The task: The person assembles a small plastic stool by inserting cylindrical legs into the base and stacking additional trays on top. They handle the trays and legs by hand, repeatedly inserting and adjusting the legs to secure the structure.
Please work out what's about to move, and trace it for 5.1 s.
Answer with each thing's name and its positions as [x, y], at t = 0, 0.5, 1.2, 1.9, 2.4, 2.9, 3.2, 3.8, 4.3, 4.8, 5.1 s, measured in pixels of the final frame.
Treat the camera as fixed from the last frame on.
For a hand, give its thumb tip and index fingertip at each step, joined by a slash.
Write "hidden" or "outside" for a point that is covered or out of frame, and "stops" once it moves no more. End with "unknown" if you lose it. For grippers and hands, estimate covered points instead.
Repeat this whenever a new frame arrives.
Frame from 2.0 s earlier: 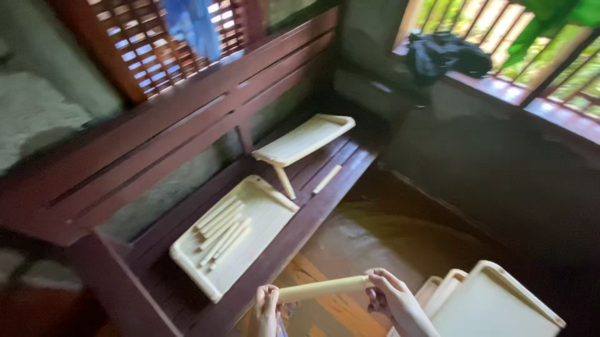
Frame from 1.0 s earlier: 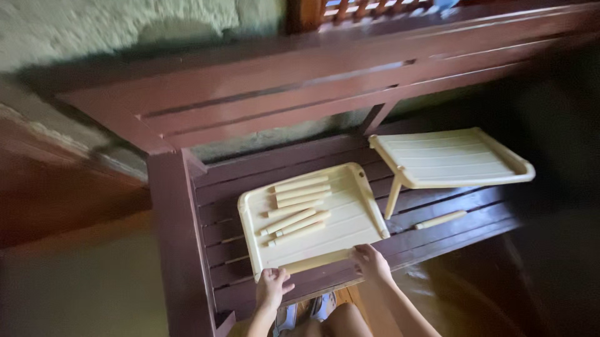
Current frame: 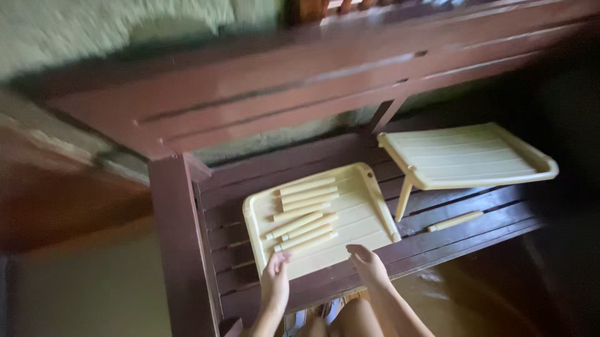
left hand: [285, 261]/[291, 257] outside outside unknown
right hand: [350, 255]/[347, 247] outside outside unknown

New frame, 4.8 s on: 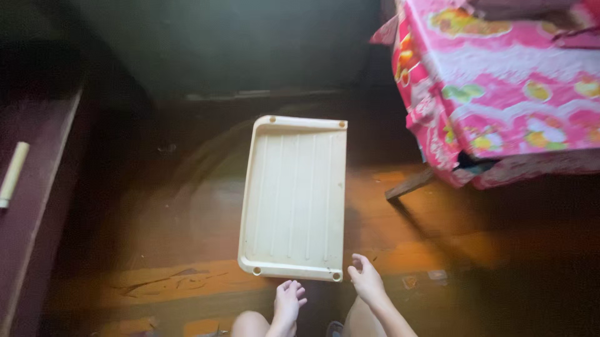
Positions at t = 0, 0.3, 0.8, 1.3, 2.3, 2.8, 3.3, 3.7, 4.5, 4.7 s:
cream plastic tiered tray rack: [294, 198] [291, 202] [288, 192] [294, 191] [282, 187] [252, 193] [251, 204] [247, 204] [250, 208] [255, 203]
cream cylindrical plastic leg: hidden hidden hidden [346, 209] [346, 209] [346, 209] [324, 248] [302, 268] [310, 267] [311, 271]
left hand: [292, 281]/[290, 280] [298, 267]/[291, 269] [284, 258]/[282, 255] [232, 236]/[239, 232] [225, 255]/[230, 255] [184, 256]/[189, 257] [255, 243]/[267, 242] [224, 242]/[232, 234] [290, 250]/[293, 243] [272, 247]/[278, 240]
right hand: [350, 267]/[353, 256] [334, 257]/[342, 255] [321, 245]/[324, 254] [291, 256]/[287, 255] [296, 244]/[292, 244] [334, 228]/[337, 212] [326, 238]/[330, 233] [296, 260]/[302, 252] [306, 257]/[303, 250] [304, 262]/[304, 260]

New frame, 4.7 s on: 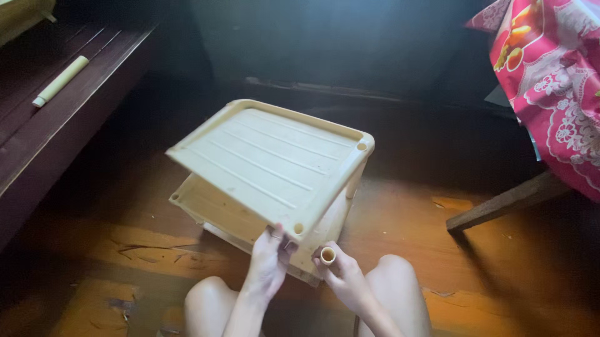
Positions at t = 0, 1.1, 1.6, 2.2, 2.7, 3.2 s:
cream cylindrical plastic leg: [326, 258] [320, 258] [328, 256] [345, 239] [357, 259] [344, 248]
left hand: [277, 223]/[288, 219] [326, 263]/[330, 253] [326, 274]/[323, 254] [322, 279]/[315, 252] [323, 290]/[326, 274] [302, 275]/[304, 267]
right hand: [316, 262]/[317, 261] [325, 272]/[316, 252] [308, 248]/[316, 261] [332, 227]/[331, 244] [396, 217]/[396, 230] [399, 232]/[387, 247]

